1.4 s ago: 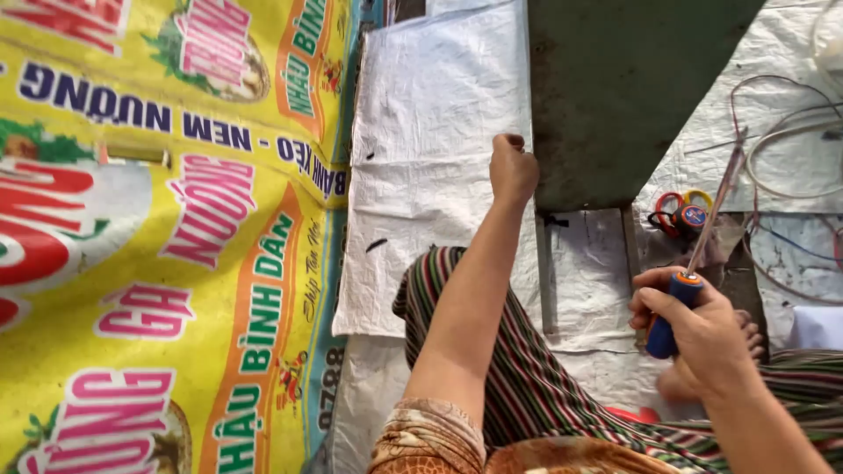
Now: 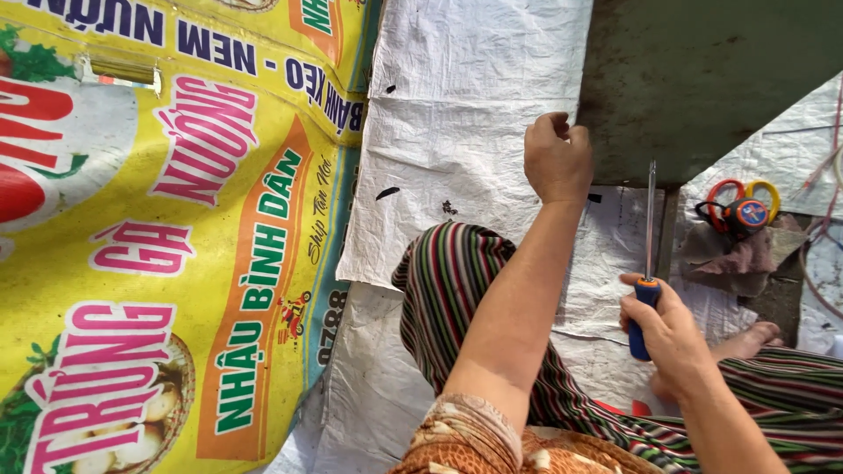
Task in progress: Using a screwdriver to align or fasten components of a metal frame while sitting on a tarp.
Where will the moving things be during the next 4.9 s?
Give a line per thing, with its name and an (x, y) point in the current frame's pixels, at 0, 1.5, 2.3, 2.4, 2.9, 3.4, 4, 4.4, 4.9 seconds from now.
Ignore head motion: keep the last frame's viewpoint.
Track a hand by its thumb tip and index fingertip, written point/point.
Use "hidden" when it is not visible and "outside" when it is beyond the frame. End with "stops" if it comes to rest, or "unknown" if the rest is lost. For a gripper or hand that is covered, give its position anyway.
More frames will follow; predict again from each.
blue and orange screwdriver: (648, 280) (594, 223) (594, 221) (593, 220) (592, 221) (585, 225) (585, 225) (582, 224) (578, 226)
left hand: (570, 131)/(563, 120) (583, 113)/(579, 107) (583, 111)/(580, 106) (584, 111)/(580, 106) (586, 113)/(582, 107) (581, 127)/(587, 128) (587, 132)/(590, 131) (590, 125)/(595, 126) (586, 127)/(596, 124)
right hand: (630, 300)/(623, 279) (590, 248)/(589, 224) (593, 245)/(587, 229) (592, 244)/(586, 231) (600, 235)/(586, 224) (593, 224)/(580, 230) (582, 232)/(573, 255) (586, 255)/(569, 249) (546, 261)/(555, 252)

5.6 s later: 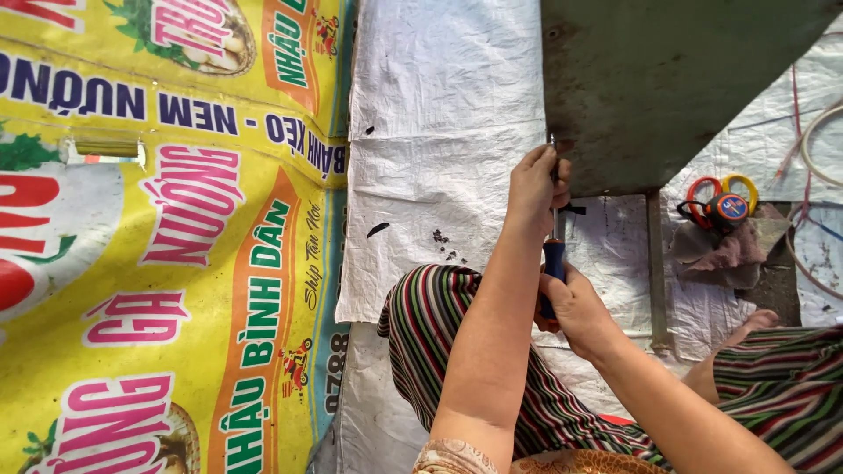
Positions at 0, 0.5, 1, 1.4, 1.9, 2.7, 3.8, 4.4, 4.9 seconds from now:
right hand: (537, 273)/(537, 281) (567, 277)/(550, 283) (540, 279)/(538, 279) (537, 286)/(537, 282) (535, 275)/(538, 289) (522, 276)/(522, 286) (548, 294)/(530, 274) (561, 283)/(537, 271) (527, 292)/(543, 277)

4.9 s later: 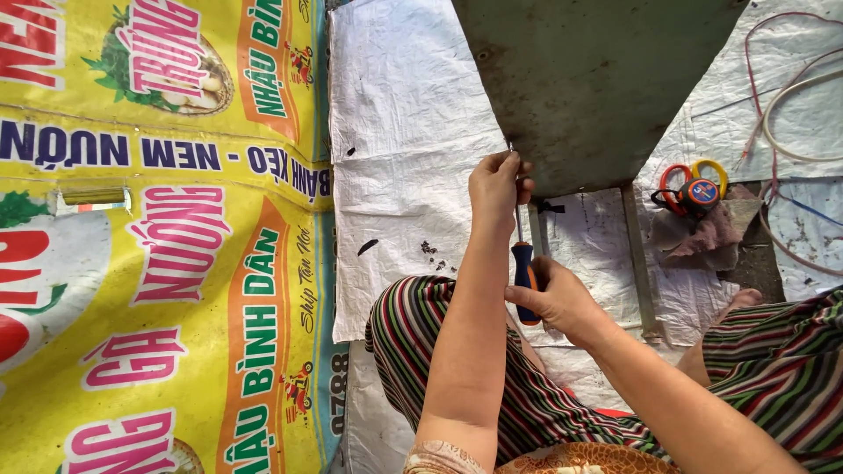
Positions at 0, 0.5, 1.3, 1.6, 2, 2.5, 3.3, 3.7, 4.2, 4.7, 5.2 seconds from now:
right hand: (503, 295)/(520, 278) (526, 290)/(508, 275) (519, 290)/(504, 276) (517, 295)/(514, 281) (539, 273)/(515, 297) (514, 279)/(516, 298) (497, 287)/(503, 292) (519, 277)/(511, 304) (532, 300)/(510, 286) (504, 300)/(515, 288) (523, 302)/(508, 289)

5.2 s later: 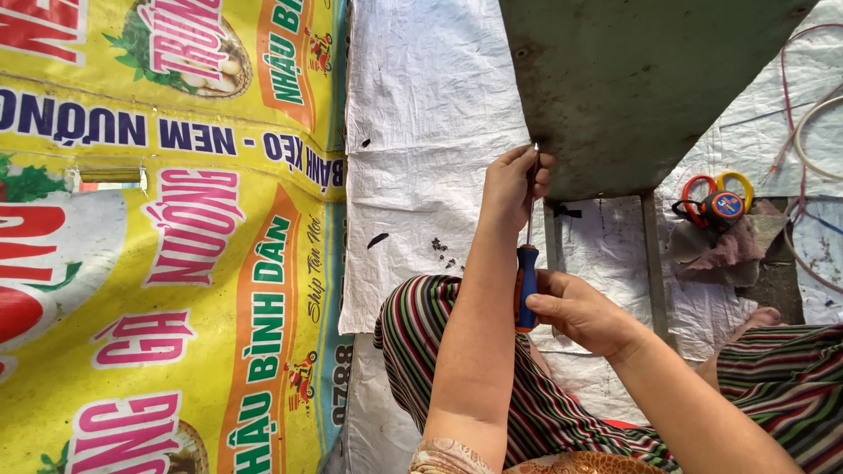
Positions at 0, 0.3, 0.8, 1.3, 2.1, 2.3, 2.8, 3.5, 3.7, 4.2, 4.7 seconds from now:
blue and orange screwdriver: (528, 248) (527, 244) (530, 247) (532, 245) (523, 247) (526, 246) (526, 247) (545, 247) stops
right hand: (535, 302)/(520, 288) (522, 292)/(522, 291) (539, 292)/(519, 285) (516, 294)/(522, 280) (522, 294)/(508, 275) (516, 296)/(512, 279) (506, 300)/(514, 281) (532, 272)/(524, 268) (525, 268)/(529, 273) (556, 259)/(537, 264) (536, 252)/(539, 265)

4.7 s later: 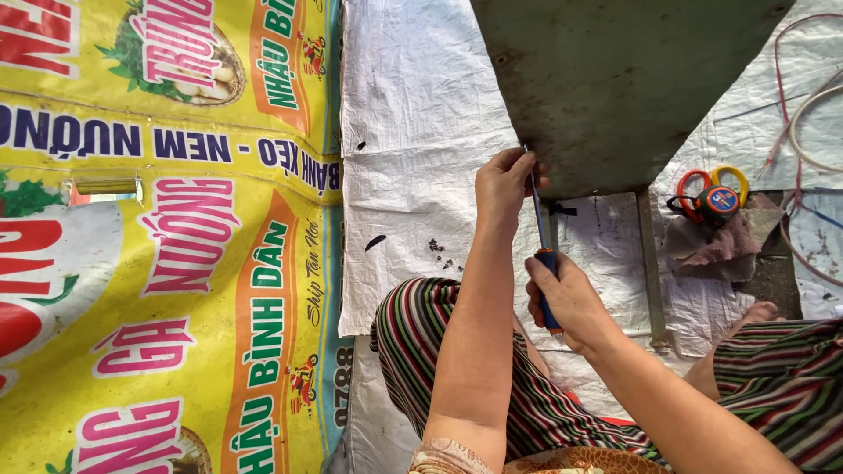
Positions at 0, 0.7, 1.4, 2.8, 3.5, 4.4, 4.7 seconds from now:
right hand: (531, 255)/(535, 267) (527, 265)/(540, 261) (533, 267)/(553, 256) (561, 256)/(536, 263) (518, 272)/(528, 275) (531, 274)/(526, 269) (526, 276)/(527, 268)

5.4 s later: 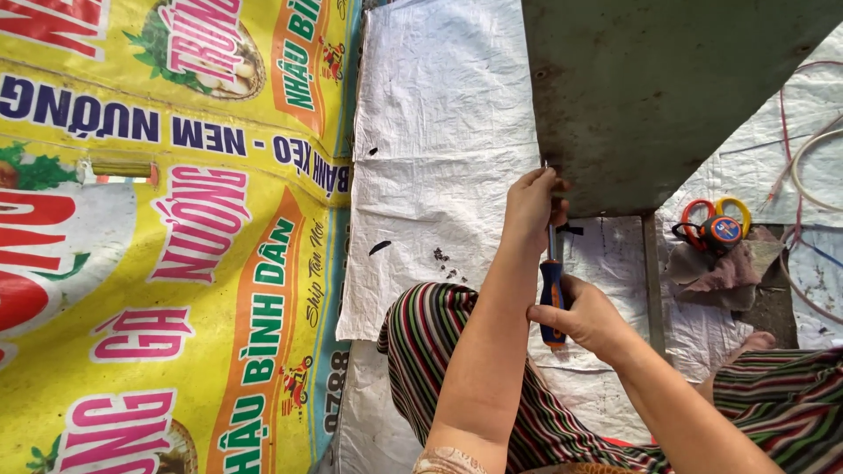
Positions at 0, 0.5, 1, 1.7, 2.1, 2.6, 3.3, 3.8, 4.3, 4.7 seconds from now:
right hand: (529, 317)/(546, 302) (573, 307)/(547, 293) (583, 293)/(552, 288) (559, 301)/(536, 284) (555, 314)/(535, 294) (532, 317)/(533, 303) (538, 311)/(524, 286) (528, 315)/(543, 301) (545, 302)/(537, 302) (527, 304)/(550, 306)

